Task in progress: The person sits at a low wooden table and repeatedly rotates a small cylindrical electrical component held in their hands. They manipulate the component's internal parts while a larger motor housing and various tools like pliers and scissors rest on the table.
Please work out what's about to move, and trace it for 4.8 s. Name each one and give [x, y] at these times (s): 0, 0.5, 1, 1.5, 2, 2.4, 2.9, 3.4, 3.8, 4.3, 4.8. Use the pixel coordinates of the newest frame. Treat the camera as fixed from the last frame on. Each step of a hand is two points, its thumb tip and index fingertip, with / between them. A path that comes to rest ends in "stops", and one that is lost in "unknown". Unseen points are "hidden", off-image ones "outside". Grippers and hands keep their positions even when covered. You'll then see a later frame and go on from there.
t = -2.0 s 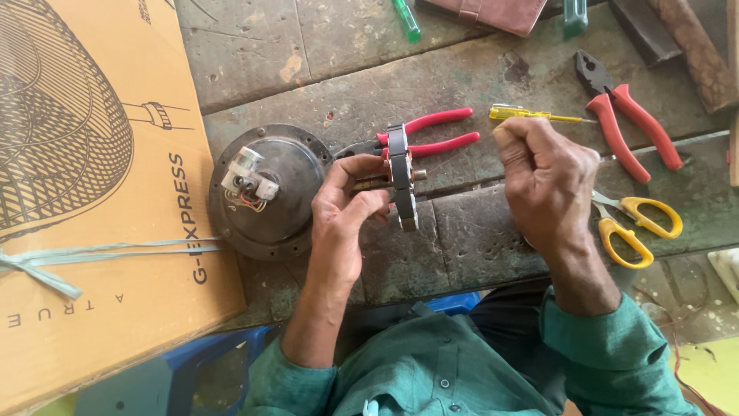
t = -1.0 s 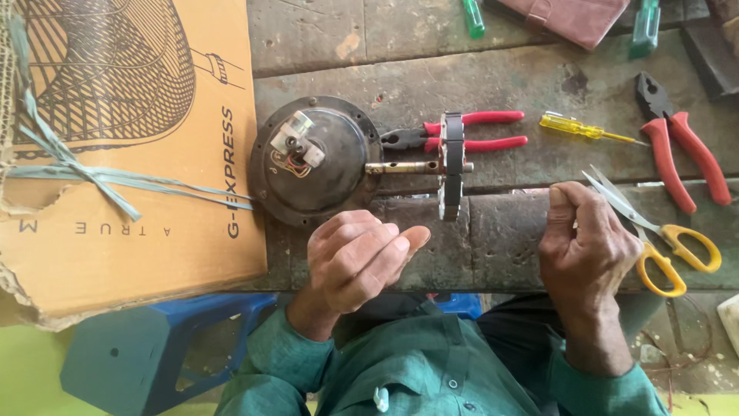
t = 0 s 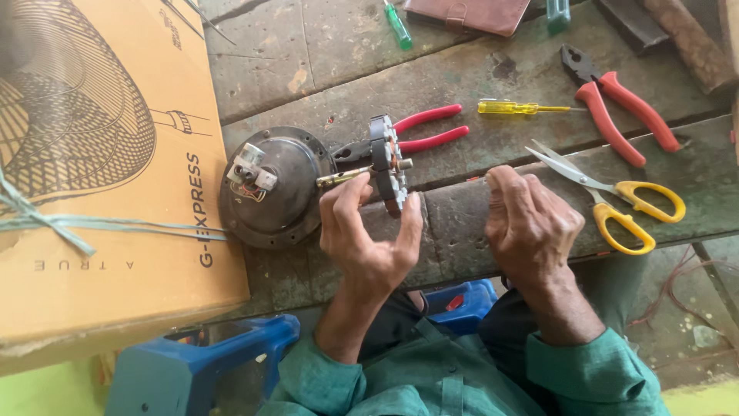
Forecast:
round motor stator with metal shaft: [388, 164] [406, 173] [415, 165] [423, 154] [406, 148] [417, 152] [417, 152] [417, 152] [417, 152] [429, 157] [435, 156]
left hand: [412, 192]/[364, 171] [405, 176]/[374, 152] [405, 166]/[376, 141] [414, 151]/[383, 122] [409, 129]/[390, 99] [441, 178]/[446, 148] [469, 200]/[474, 167] [494, 226]/[503, 183] [481, 243]/[470, 204] [427, 190]/[430, 186] [421, 171]/[424, 170]
right hand: [493, 178]/[496, 172] [503, 194]/[504, 189] [497, 186]/[504, 178] [505, 169]/[504, 171] [496, 173]/[502, 161] [512, 166]/[521, 154] [503, 177]/[506, 163] [544, 216]/[551, 208] [504, 180]/[499, 180] [463, 164]/[466, 162] [465, 156]/[470, 151]

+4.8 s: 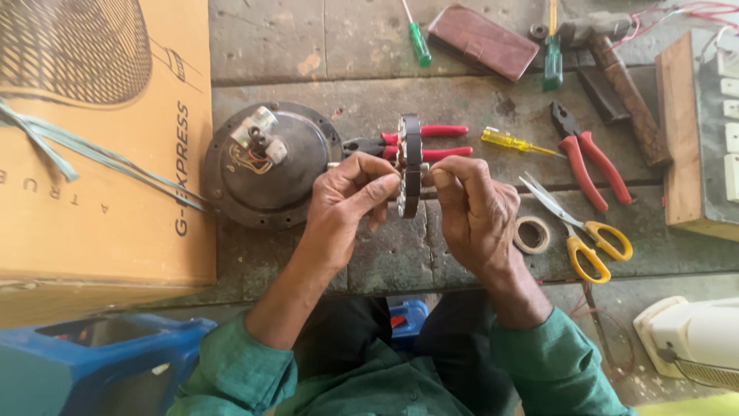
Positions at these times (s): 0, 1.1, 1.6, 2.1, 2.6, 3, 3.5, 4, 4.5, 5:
left hand: [390, 179]/[391, 179] [387, 173]/[391, 169] [387, 177]/[389, 170] [376, 172]/[381, 168] [382, 180]/[378, 170] [381, 176]/[374, 170] [403, 225]/[384, 225] [406, 231]/[397, 235] [390, 229]/[384, 227] [390, 231]/[387, 231]
right hand: [438, 171]/[444, 166] [453, 165]/[448, 166] [482, 179]/[480, 180] [474, 176]/[475, 177] [480, 156]/[484, 157] [483, 165]/[487, 167] [485, 181]/[489, 186] [487, 182]/[491, 187] [488, 184]/[492, 185] [487, 194]/[494, 189]

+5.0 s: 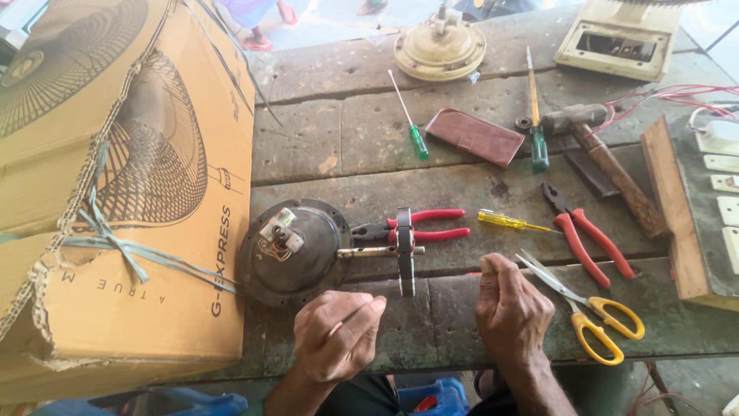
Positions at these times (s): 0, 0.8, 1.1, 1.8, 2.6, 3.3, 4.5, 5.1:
left hand: [384, 302]/[376, 304] [403, 318]/[383, 334] [383, 319]/[369, 332] [437, 331]/[449, 288] [389, 283]/[385, 271] [386, 268]/[381, 257] [392, 264]/[386, 252] [459, 332]/[460, 307]
right hand: [484, 264]/[490, 259] [480, 266]/[485, 260] [485, 266]/[491, 262] [490, 314]/[493, 310] [424, 270]/[429, 264] [425, 261]/[427, 257] [486, 263]/[489, 264] [480, 303]/[482, 299]

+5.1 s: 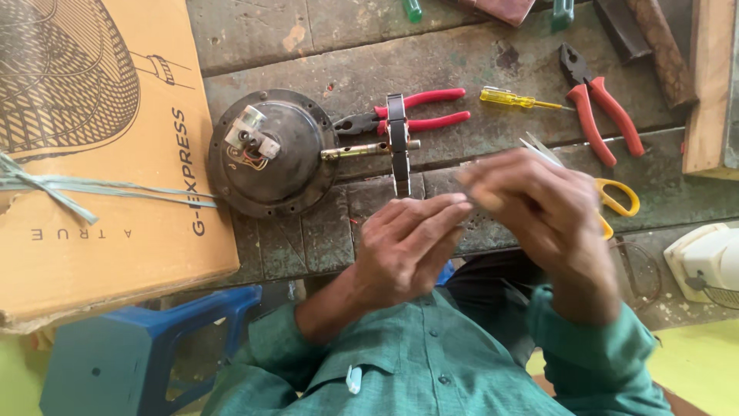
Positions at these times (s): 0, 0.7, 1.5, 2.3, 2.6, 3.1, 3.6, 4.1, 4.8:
left hand: [460, 233]/[463, 208] [370, 167]/[370, 159] [371, 156]/[369, 150] [437, 231]/[431, 220] [369, 184]/[362, 173] [359, 175]/[350, 164] [363, 163]/[355, 152] [366, 161]/[359, 149] [454, 236]/[459, 223]
right hand: [489, 201]/[491, 197] [423, 150]/[428, 144] [482, 159]/[488, 153] [429, 185]/[428, 173] [416, 172]/[419, 162] [413, 172]/[417, 159] [418, 161]/[420, 151] [500, 155]/[505, 152] [471, 209]/[470, 197]

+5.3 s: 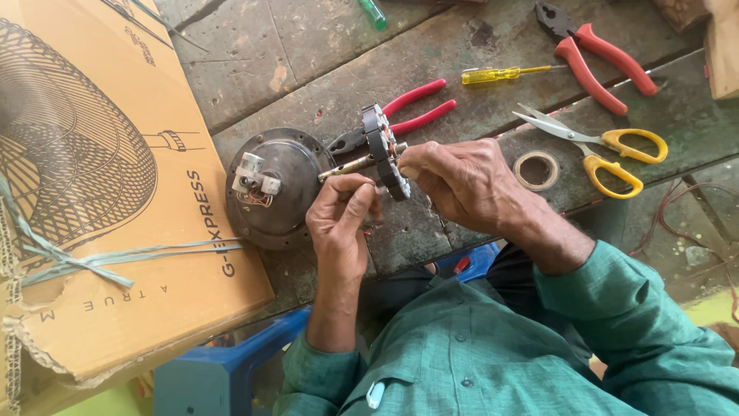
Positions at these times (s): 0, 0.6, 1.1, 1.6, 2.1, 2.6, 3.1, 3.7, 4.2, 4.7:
round motor stator with metal shaft: [385, 153] [386, 156] [384, 153] [381, 150] [393, 134] stops
left hand: [365, 189]/[367, 184] [363, 172]/[363, 167] [367, 170]/[367, 162] [357, 169]/[357, 161] [439, 244]/[417, 212] [442, 243]/[422, 235] [434, 237]/[397, 205] [393, 221]/[377, 209] [352, 178]/[345, 168] [351, 169]/[344, 159]
right hand: [413, 171]/[407, 161] [412, 160]/[410, 147] [470, 123]/[471, 121] [514, 186]/[512, 181] [462, 201]/[471, 190] [442, 220]/[453, 200] [494, 212]/[498, 196] [409, 163]/[414, 156] [389, 159]/[390, 155] [395, 149]/[398, 143]

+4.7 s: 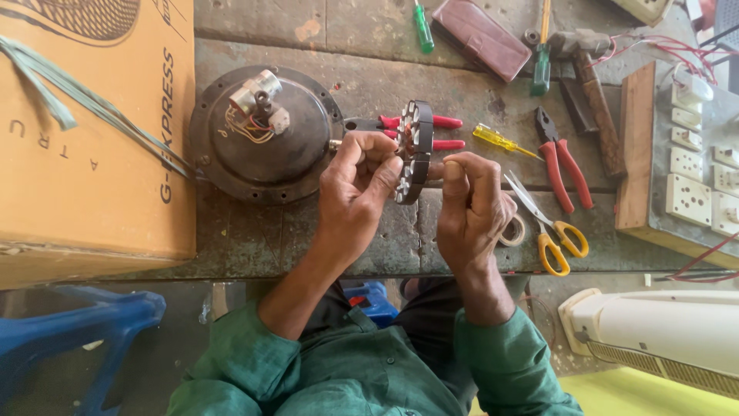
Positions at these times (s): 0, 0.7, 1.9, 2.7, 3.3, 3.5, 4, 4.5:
round motor stator with metal shaft: [413, 151] [409, 158] [411, 153] [435, 151] stops
left hand: [398, 162]/[393, 150] [399, 157]/[395, 147] [400, 157]/[400, 138] [415, 168]/[420, 154] [468, 230]/[471, 222] [423, 189]/[427, 183] [403, 175]/[406, 168] [398, 167]/[400, 162]
right hand: [452, 163]/[454, 160] [452, 162]/[448, 161] [499, 172]/[501, 176] [518, 264]/[518, 250] [471, 193]/[473, 186] [453, 188]/[461, 177] [450, 181]/[464, 171] [451, 175]/[464, 164]

